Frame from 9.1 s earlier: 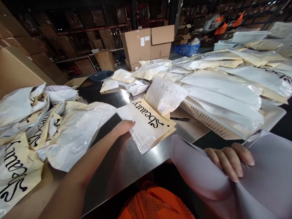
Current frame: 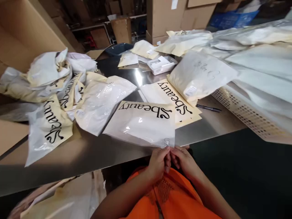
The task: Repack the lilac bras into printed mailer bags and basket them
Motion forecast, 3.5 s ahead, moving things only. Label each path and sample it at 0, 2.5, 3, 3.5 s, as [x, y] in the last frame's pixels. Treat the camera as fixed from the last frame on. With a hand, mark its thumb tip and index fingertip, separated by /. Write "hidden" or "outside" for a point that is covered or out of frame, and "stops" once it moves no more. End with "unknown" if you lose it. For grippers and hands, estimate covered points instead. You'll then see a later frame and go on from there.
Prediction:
filled cream and clear mailer bag with barcode sticker: [104, 102] [104, 102] [101, 97] [114, 117]

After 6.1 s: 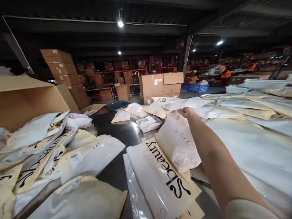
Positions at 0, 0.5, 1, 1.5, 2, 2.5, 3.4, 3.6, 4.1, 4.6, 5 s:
filled cream and clear mailer bag with barcode sticker: [82, 201] [82, 201] [82, 201] outside outside outside outside outside outside outside outside

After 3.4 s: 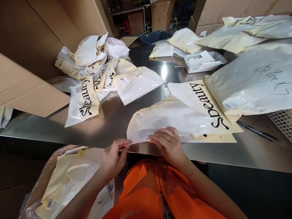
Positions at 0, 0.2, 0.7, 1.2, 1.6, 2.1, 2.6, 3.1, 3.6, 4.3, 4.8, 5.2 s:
filled cream and clear mailer bag with barcode sticker: [164, 120] [163, 120] [164, 122] [163, 123] [146, 127] [150, 129] [149, 134] [158, 135] [173, 132] [169, 130] [178, 129] [176, 128]
left hand: [128, 146]/[128, 142] [135, 148]/[137, 142] [136, 144]/[135, 151] [135, 148]/[136, 151] [127, 152]/[128, 153] [146, 142]/[148, 146] [171, 141]/[170, 138] [158, 144]/[161, 138] [145, 142]/[147, 141] [125, 152]/[128, 145] [136, 149]/[136, 150] [132, 151]/[133, 153]
right hand: [152, 139]/[148, 139] [152, 139]/[147, 141] [150, 142]/[145, 144] [154, 142]/[149, 142] [188, 134]/[184, 133] [188, 136]/[183, 134] [175, 140]/[184, 134] [173, 141]/[185, 140] [189, 144]/[211, 151] [200, 136]/[205, 130] [209, 136]/[208, 134] [162, 149]/[160, 143]

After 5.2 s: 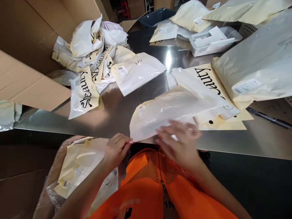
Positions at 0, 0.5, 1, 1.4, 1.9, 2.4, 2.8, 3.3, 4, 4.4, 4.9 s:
filled cream and clear mailer bag with barcode sticker: [171, 113] [168, 112] [167, 112] [165, 112] [155, 120] [150, 121] [151, 119] [142, 126] [141, 126] [142, 127] [144, 127]
left hand: [130, 140]/[132, 142] [129, 143]/[130, 145] [132, 142]/[137, 145] [134, 142]/[137, 146] [125, 147]/[128, 147] [118, 143]/[119, 145] [124, 143]/[123, 139] [181, 137]/[183, 141] [174, 142]/[174, 149] [173, 142]/[175, 150] [186, 144]/[182, 146]
right hand: [159, 137]/[157, 131] [150, 132]/[145, 136] [144, 139]/[141, 143] [149, 136]/[147, 140] [168, 128]/[163, 130] [208, 119]/[208, 119] [204, 122]/[205, 121] [188, 138]/[188, 136] [187, 145]/[184, 142] [188, 147]/[188, 141] [191, 144]/[186, 141]

